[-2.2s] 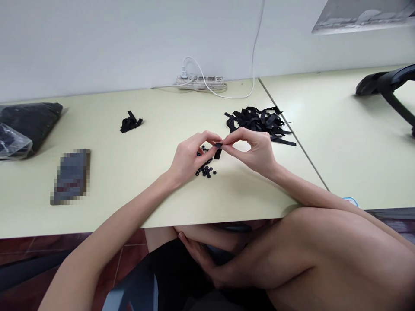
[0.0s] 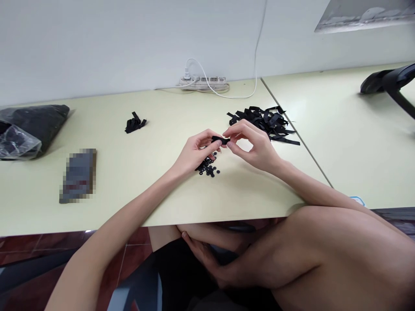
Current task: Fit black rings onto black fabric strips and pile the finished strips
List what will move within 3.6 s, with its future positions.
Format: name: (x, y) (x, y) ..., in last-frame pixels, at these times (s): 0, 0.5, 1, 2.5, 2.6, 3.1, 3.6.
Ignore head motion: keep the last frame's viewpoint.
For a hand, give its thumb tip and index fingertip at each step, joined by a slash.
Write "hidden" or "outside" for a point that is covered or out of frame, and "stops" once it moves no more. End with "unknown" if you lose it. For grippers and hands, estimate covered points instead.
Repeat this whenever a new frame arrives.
black fabric strip with ring: (220, 140) (220, 138) (219, 136) (156, 104) (139, 106) (134, 117) hidden
left hand: (226, 142)/(224, 143) (221, 139)/(221, 140) (211, 133)/(218, 131) (155, 108)/(161, 113) (130, 106)/(146, 116) (121, 104)/(126, 123) (133, 112)/(128, 113)
right hand: (228, 143)/(224, 139) (229, 140)/(229, 141) (230, 139)/(225, 143) (229, 140)/(229, 140) (230, 139)/(229, 140) (244, 130)/(240, 125) (239, 133)/(231, 131)

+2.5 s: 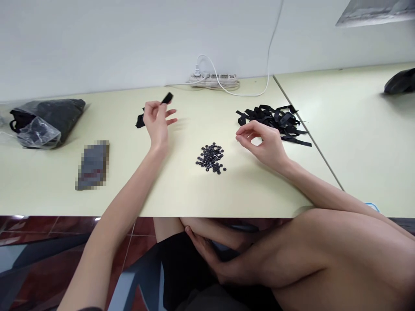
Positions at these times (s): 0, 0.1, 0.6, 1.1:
black fabric strip with ring: (167, 99) (150, 101) (144, 112) hidden
left hand: (166, 104)/(171, 109) (142, 101)/(156, 112) (134, 99)/(137, 118) (144, 107)/(139, 108)
right hand: (238, 137)/(238, 138) (238, 137)/(238, 137) (252, 129)/(249, 124) (248, 131)/(239, 129)

